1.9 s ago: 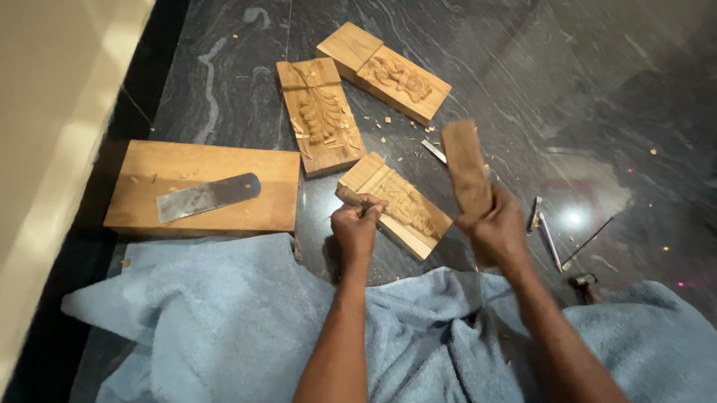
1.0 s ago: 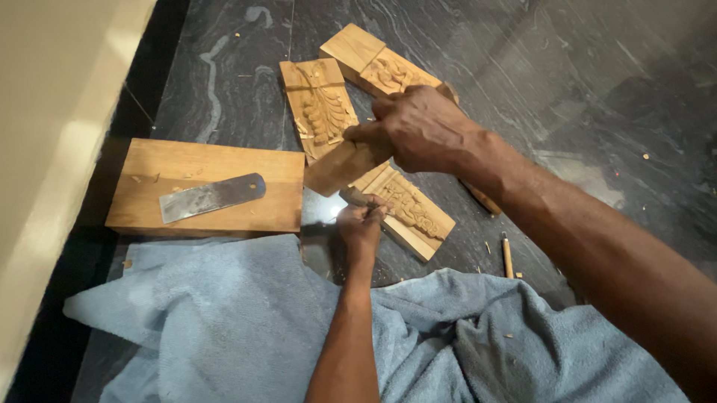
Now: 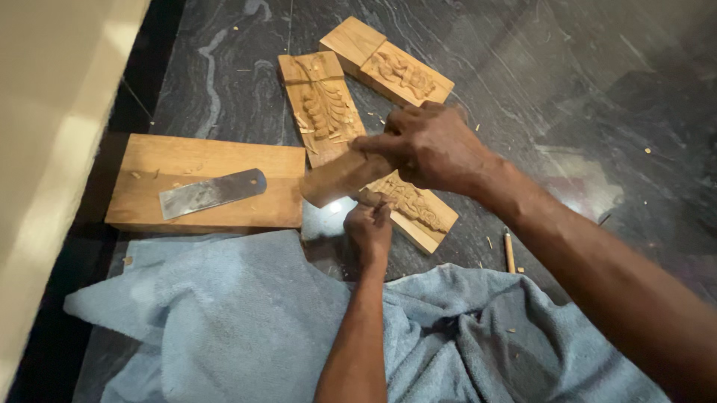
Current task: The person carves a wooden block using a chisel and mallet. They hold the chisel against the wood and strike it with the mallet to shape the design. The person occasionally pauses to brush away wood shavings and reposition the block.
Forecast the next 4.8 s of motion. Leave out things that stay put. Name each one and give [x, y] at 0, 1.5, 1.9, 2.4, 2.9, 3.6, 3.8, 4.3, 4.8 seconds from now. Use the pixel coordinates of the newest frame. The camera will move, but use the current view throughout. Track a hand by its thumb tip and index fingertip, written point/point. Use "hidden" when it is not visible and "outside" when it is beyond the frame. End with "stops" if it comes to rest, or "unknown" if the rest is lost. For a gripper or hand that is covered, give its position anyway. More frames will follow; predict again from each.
wooden block mallet: [361, 168] [449, 108] [443, 110] [405, 164] [420, 189] [500, 208] [483, 214] [468, 209] [458, 200]
small wooden-handled carving chisel: [369, 199] [378, 205] [381, 205] [387, 208] [381, 202] [371, 192] [394, 169] [393, 190] [336, 156]
pale wood block with partly carved figure: [406, 204] [406, 204] [406, 204] [406, 204] [406, 204] [406, 204] [410, 205] [398, 217] [374, 218]
left hand: [387, 205]/[390, 199] [390, 203]/[392, 196] [395, 207]/[398, 201] [401, 206]/[400, 200] [405, 209]/[402, 211] [385, 188]/[381, 186] [396, 170]/[396, 164] [376, 191]/[374, 193] [347, 160]/[354, 160]
right hand: [389, 158]/[357, 143] [475, 149]/[478, 81] [475, 148]/[476, 82] [434, 170]/[418, 141] [445, 193]/[432, 167] [484, 228]/[495, 210] [469, 234]/[476, 222] [458, 233]/[467, 216] [443, 217]/[443, 203]

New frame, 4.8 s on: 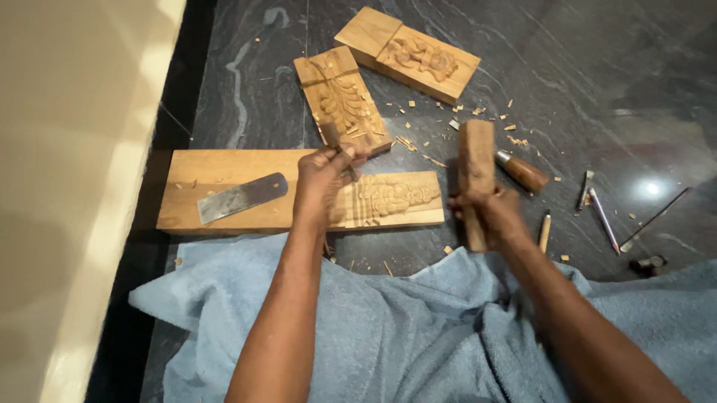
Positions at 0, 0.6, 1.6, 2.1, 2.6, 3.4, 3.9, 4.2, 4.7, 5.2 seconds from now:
wooden block mallet: [476, 179] [521, 207] [517, 209] [502, 207] [491, 192] [509, 197] [503, 198] [501, 197] [480, 197] [479, 198]
small wooden-handled carving chisel: [339, 149] [374, 155] [422, 174] [423, 184] [431, 193] [418, 171] [424, 181] [426, 183] [429, 191] [429, 194]
left hand: [350, 152]/[358, 151] [390, 169]/[393, 165] [404, 200]/[409, 196] [405, 203]/[405, 203] [408, 200]/[410, 203] [406, 194]/[408, 191] [403, 194]/[404, 199] [403, 193]/[410, 197] [404, 196]/[415, 198] [403, 198]/[418, 200]
right hand: [459, 198]/[462, 183] [508, 235]/[509, 211] [504, 241]/[511, 219] [493, 238]/[504, 207] [475, 229]/[502, 183] [495, 229]/[519, 187] [489, 232]/[516, 189] [488, 233]/[515, 186] [482, 234]/[505, 180] [480, 233]/[507, 183]

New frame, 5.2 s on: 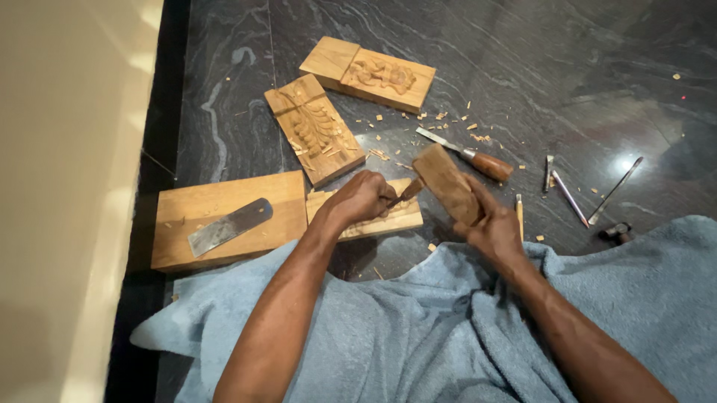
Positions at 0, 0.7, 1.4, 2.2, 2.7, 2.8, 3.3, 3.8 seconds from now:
wooden block mallet: [451, 190] [478, 184] [464, 187] [466, 179] [448, 183] [455, 178] [469, 176] [464, 179]
small wooden-handled carving chisel: [404, 195] [373, 169] [388, 183] [397, 187] [399, 187] [400, 189] [388, 180] [401, 192]
left hand: [381, 201]/[396, 201] [375, 194]/[376, 191] [376, 203]/[383, 202] [375, 201]/[386, 203] [378, 202]/[387, 204] [378, 201]/[391, 199] [378, 199]/[384, 197] [381, 203]/[396, 194]
right hand: [457, 224]/[474, 173] [470, 215]/[489, 172] [460, 222]/[477, 174] [456, 216]/[478, 166] [457, 215]/[469, 159] [459, 215]/[470, 160] [468, 213]/[487, 160] [460, 216]/[482, 164]

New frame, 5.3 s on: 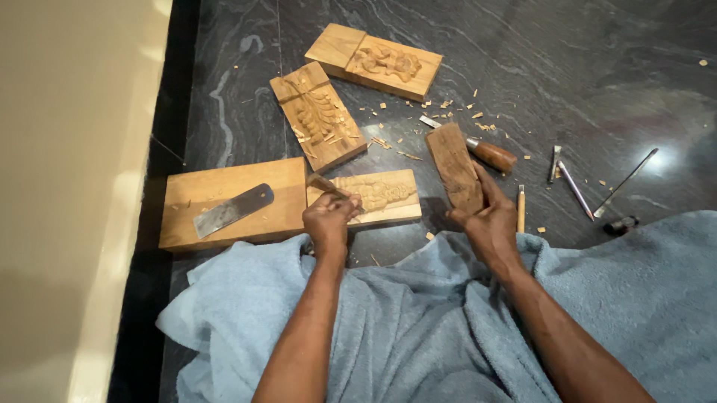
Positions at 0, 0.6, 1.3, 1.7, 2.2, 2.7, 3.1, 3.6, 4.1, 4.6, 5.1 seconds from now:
wooden block mallet: [458, 177] [455, 176] [334, 138] [327, 158] [336, 156] [423, 111] [446, 109] [387, 110] [353, 136] [411, 110] [423, 114]
small wooden-handled carving chisel: [333, 190] [333, 192] [336, 190] [337, 192] [342, 192] [316, 192] [341, 187] [347, 186] [349, 184] [330, 184] [342, 180]
left hand: [352, 200]/[350, 194] [354, 198]/[348, 195] [358, 202]/[358, 199] [357, 202]/[355, 196] [360, 204]/[357, 199] [339, 198]/[334, 193] [358, 200]/[357, 193] [359, 200]/[363, 195] [359, 202]/[364, 195] [346, 194]/[347, 186] [356, 193]/[358, 189]
right hand: [450, 215]/[469, 161] [449, 214]/[466, 161] [365, 161]/[331, 112] [345, 155]/[310, 134] [365, 158]/[324, 131] [426, 157]/[439, 91] [449, 156]/[460, 93] [406, 152]/[398, 85] [387, 153]/[353, 115] [423, 156]/[425, 90] [433, 161]/[439, 96]

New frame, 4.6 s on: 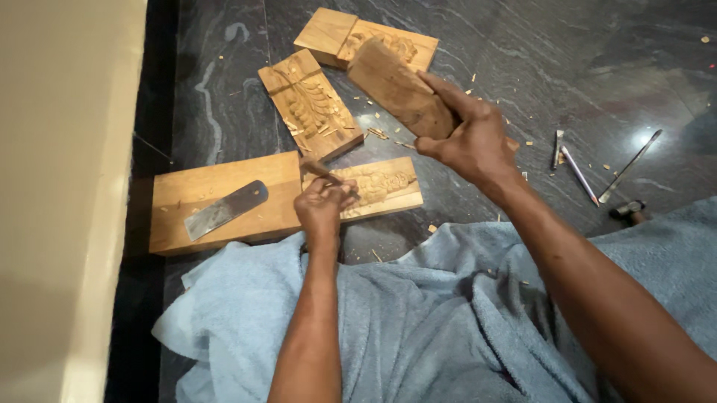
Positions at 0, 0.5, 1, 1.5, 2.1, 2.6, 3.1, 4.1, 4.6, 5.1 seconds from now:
wooden block mallet: [409, 95] [422, 100] [413, 102] [408, 98] [407, 104] [409, 114] [425, 132] [497, 148] [512, 160] [504, 166]
small wooden-handled carving chisel: [326, 176] [338, 171] [342, 166] [361, 159] [365, 158] [369, 157] [390, 159] [345, 136] [421, 168] [411, 170]
left hand: [343, 185]/[344, 178] [353, 185]/[355, 181] [356, 185]/[357, 177] [366, 185]/[369, 179] [362, 181]/[371, 177] [368, 180]/[374, 179] [376, 182]/[383, 182] [366, 149]/[360, 132] [440, 171]/[439, 144] [425, 180]/[438, 152]
right hand: [423, 145]/[424, 73] [433, 150]/[439, 80] [427, 151]/[428, 78] [420, 145]/[422, 76] [421, 150]/[419, 83] [426, 154]/[417, 93] [438, 156]/[434, 109] [489, 184]/[497, 149] [498, 183]/[503, 166] [491, 186]/[496, 171]

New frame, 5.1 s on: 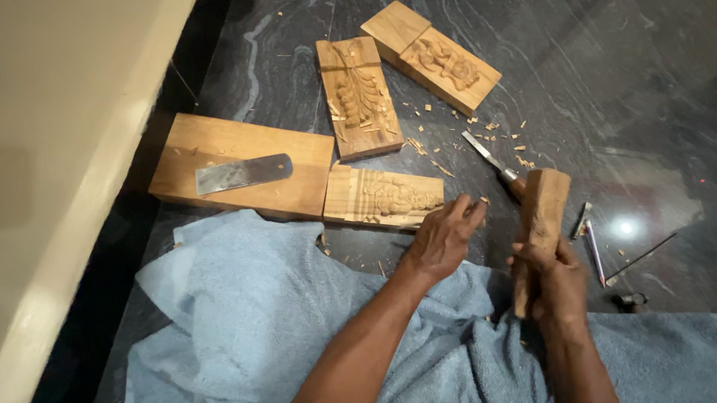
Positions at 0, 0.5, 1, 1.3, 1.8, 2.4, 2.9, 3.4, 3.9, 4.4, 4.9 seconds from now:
wooden block mallet: [539, 233] [531, 245] [523, 242] [493, 249] [490, 248] [487, 247] [488, 245] [485, 242] [496, 232] [498, 232] [484, 235]
small wooden-handled carving chisel: [448, 208] [432, 211] [428, 210] [429, 210] [426, 208] [424, 207] stops
left hand: [459, 223]/[482, 200] [460, 219]/[462, 209] [454, 219]/[460, 216] [453, 219]/[460, 213] [450, 218]/[457, 213] [448, 216]/[458, 210] [447, 216]/[457, 211] [444, 215]/[453, 208] stops
right hand: [520, 248]/[528, 235] [514, 258]/[519, 244] [506, 262]/[513, 244] [474, 267]/[482, 251] [469, 265]/[476, 248] [467, 264]/[474, 251] [466, 263]/[473, 248] [471, 262]/[478, 240] [470, 257]/[487, 230] [473, 258]/[492, 231] [467, 260]/[486, 228]

